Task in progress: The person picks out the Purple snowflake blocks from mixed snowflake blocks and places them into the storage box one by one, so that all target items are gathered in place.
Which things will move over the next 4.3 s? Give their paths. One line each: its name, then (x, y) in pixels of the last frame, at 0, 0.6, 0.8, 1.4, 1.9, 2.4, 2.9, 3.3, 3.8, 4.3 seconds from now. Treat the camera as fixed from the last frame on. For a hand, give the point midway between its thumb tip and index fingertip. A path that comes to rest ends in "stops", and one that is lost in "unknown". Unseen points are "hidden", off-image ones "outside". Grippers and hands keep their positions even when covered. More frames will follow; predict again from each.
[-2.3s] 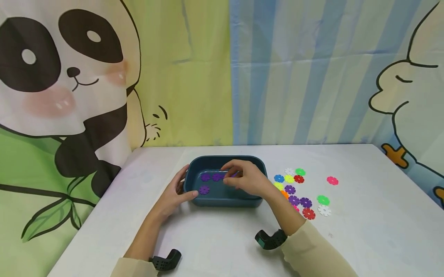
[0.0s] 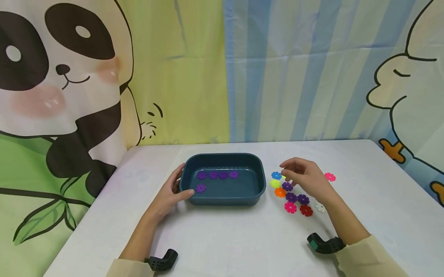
purple snowflake block: (287, 186) (287, 186) (287, 186) (287, 186) (288, 187) (290, 187) (290, 187) (292, 185) (290, 178) (291, 169)
right hand: (280, 170) (289, 179) (288, 182) (286, 188) (287, 189) (288, 188) (289, 188) (288, 184) (289, 176) (292, 167)

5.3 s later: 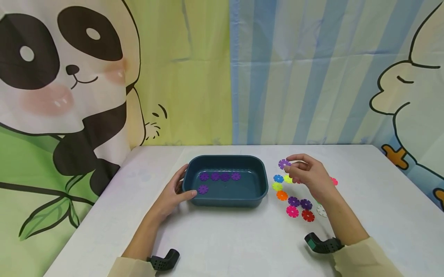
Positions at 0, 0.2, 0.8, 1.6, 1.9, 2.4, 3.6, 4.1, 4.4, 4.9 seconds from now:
purple snowflake block: (284, 164) (279, 163) (265, 161) (247, 161) (239, 162) (227, 165) (215, 181) (214, 187) stops
right hand: (285, 163) (280, 162) (265, 159) (247, 161) (239, 162) (226, 165) (213, 182) (213, 185) (209, 183) (217, 179)

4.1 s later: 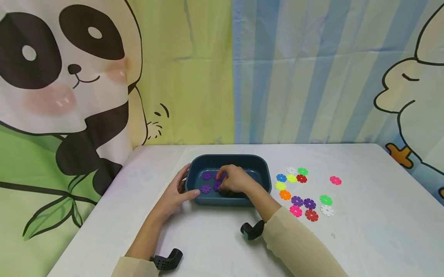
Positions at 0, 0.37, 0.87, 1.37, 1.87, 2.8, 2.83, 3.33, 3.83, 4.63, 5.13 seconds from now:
right hand: (216, 185) (212, 182) (219, 178) (232, 175) (241, 172) (268, 167) (269, 168) (281, 173) (292, 181) (308, 204) (311, 204)

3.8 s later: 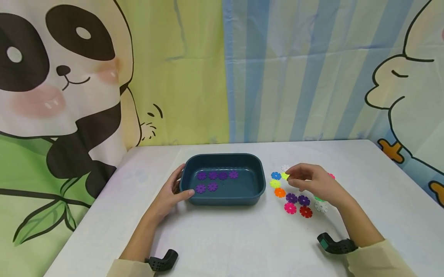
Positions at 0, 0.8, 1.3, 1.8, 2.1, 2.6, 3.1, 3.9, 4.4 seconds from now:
purple snowflake block: (304, 200) (304, 200) (304, 199) (303, 199) (302, 194) (301, 185) (299, 170) (287, 163) (277, 158)
right hand: (286, 179) (302, 201) (305, 201) (303, 198) (301, 193) (302, 183) (301, 169) (290, 161) (281, 156)

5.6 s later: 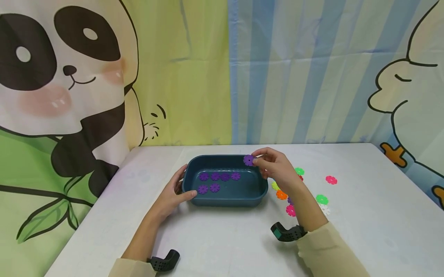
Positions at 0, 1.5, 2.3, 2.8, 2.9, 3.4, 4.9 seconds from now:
purple snowflake block: (249, 160) (223, 179) (224, 186) stops
right hand: (252, 159) (225, 176) (226, 183) (226, 183) (226, 183) (229, 179) (271, 169)

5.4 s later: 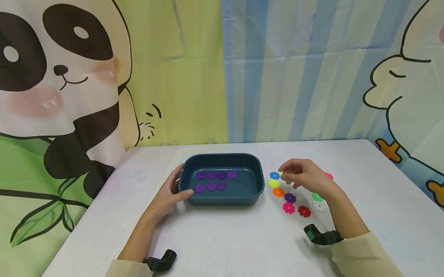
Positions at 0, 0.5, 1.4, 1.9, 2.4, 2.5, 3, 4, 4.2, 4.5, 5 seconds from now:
purple snowflake block: (290, 198) (290, 198) (290, 198) (290, 197) (291, 197) (291, 197) (293, 186) (286, 168) (283, 166) (276, 165) (263, 164)
right hand: (279, 175) (286, 186) (289, 199) (290, 199) (291, 197) (291, 196) (294, 185) (289, 167) (284, 165) (278, 163) (264, 162)

